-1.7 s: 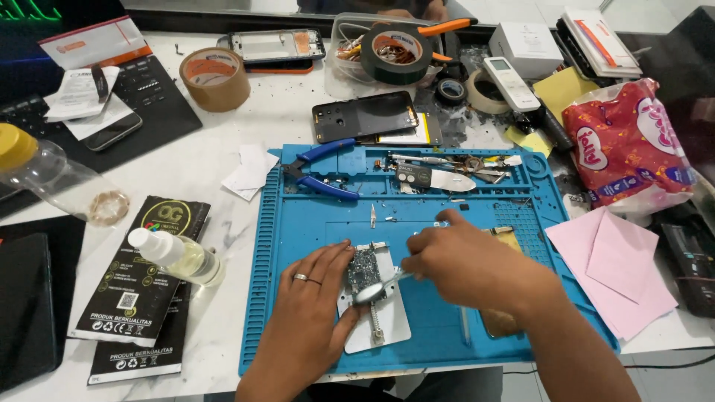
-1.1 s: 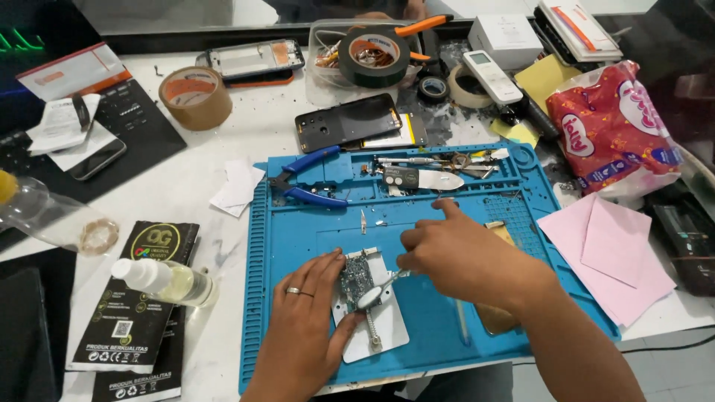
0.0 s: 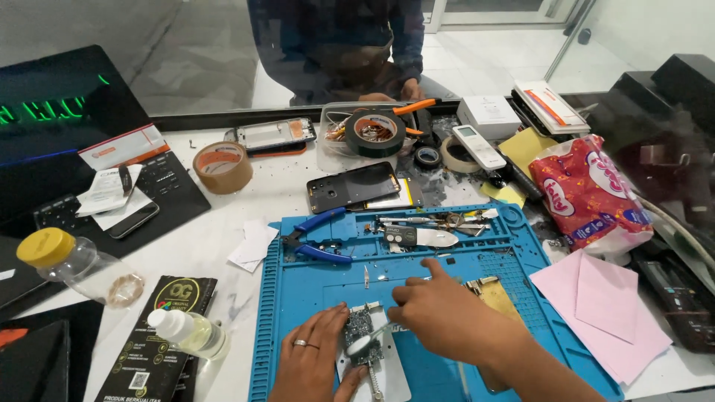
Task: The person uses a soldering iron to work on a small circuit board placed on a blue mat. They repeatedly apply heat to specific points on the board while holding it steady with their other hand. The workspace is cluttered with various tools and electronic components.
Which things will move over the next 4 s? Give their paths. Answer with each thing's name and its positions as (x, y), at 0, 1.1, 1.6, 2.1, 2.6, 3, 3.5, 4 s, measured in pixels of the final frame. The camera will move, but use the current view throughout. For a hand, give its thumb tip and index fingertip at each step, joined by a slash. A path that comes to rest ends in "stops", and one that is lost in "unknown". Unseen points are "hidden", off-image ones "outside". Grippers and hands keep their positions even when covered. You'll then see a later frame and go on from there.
toothbrush with white head and green handle: (391, 326) (382, 327) (386, 315) (387, 319) (389, 320) (381, 317) (401, 293) (384, 321)
right hand: (422, 312)/(400, 319) (413, 316)/(396, 327) (415, 308)/(389, 311) (418, 308)/(398, 309) (418, 309)/(398, 313) (408, 302)/(389, 305) (434, 291)/(407, 294) (408, 304)/(390, 311)

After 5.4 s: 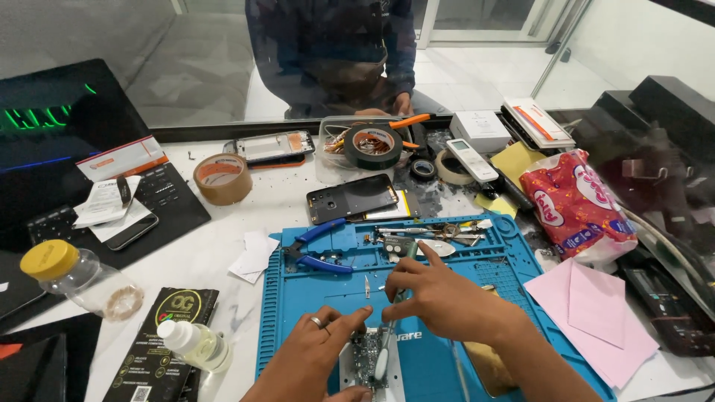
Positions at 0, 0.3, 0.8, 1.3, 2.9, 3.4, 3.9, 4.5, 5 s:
toothbrush with white head and green handle: (393, 315) (385, 318) (382, 319) (383, 323) (397, 271) (397, 264) (388, 281) (382, 307) (383, 313)
white clamp holder with small circuit board: (371, 370) (370, 369) (371, 370) (373, 366) hidden hidden (361, 349) (368, 371) (372, 371)
right hand: (412, 303)/(385, 320) (398, 306)/(373, 315) (394, 308)/(376, 313) (396, 305)/(376, 311) (378, 298)/(377, 291) (382, 294)/(376, 274) (407, 273)/(378, 280) (400, 293)/(376, 309) (398, 292)/(377, 311)

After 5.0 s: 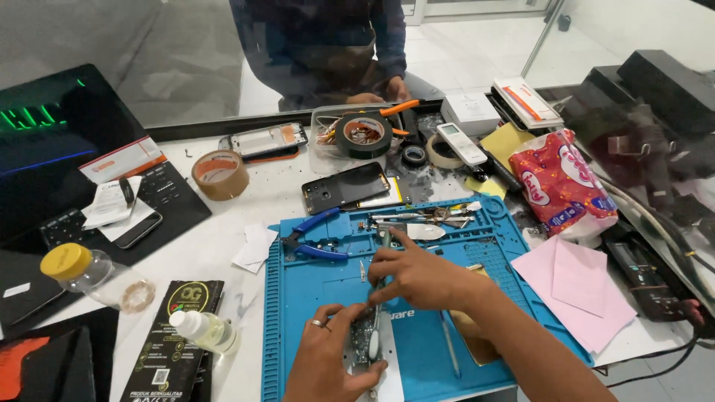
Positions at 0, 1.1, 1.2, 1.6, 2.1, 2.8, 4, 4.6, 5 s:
toothbrush with white head and green handle: (380, 301) (381, 302) (381, 281) (385, 292) (381, 273) (374, 293) (373, 291) (380, 276) (394, 300)
left hand: (384, 365)/(364, 307) (375, 367)/(368, 310) (376, 369)/(368, 312) (374, 373)/(369, 315) (363, 367)/(362, 309) (358, 367)/(356, 308) (359, 367)/(359, 311) (358, 367)/(359, 308) (361, 369)/(339, 295)
right hand: (393, 281)/(374, 300) (396, 280)/(373, 298) (399, 272)/(373, 290) (402, 279)/(376, 297) (400, 267)/(371, 279) (391, 287)/(364, 294) (396, 282)/(367, 293) (402, 265)/(377, 271) (405, 300)/(403, 305)

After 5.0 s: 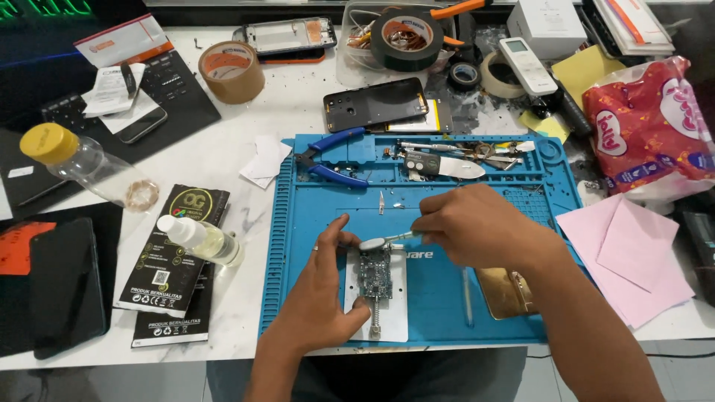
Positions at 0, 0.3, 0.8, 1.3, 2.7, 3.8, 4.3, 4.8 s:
toothbrush with white head and green handle: (411, 234) (422, 230) (418, 241) (409, 246) (419, 238) (400, 242) stops
white clamp holder with small circuit board: (377, 293) (377, 292) (377, 288) (379, 282) (378, 270) stops
left hand: (365, 300)/(350, 220) (367, 299)/(352, 220) (372, 295)/(352, 221) (376, 288)/(352, 219) (383, 280)/(352, 218) (359, 250)/(357, 219) (363, 254)/(356, 220) (372, 259)/(357, 220)
right hand: (424, 236)/(420, 242) (431, 237)/(435, 245) (429, 251)/(431, 254) (426, 243)/(442, 255) (437, 244)/(452, 251) (415, 248)/(420, 256) stops

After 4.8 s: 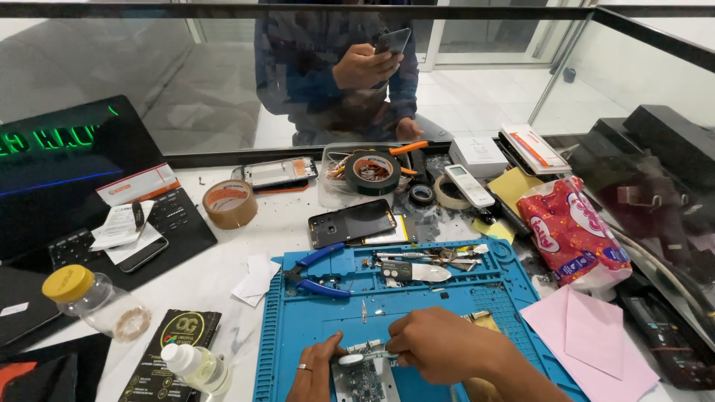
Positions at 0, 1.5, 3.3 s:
toothbrush with white head and green handle: (388, 354) (393, 351) (403, 341)
left hand: (361, 372)/(344, 332) (352, 364)/(357, 357) outside
right hand: (402, 356)/(406, 367) (404, 356)/(402, 363) (409, 350)/(395, 345)

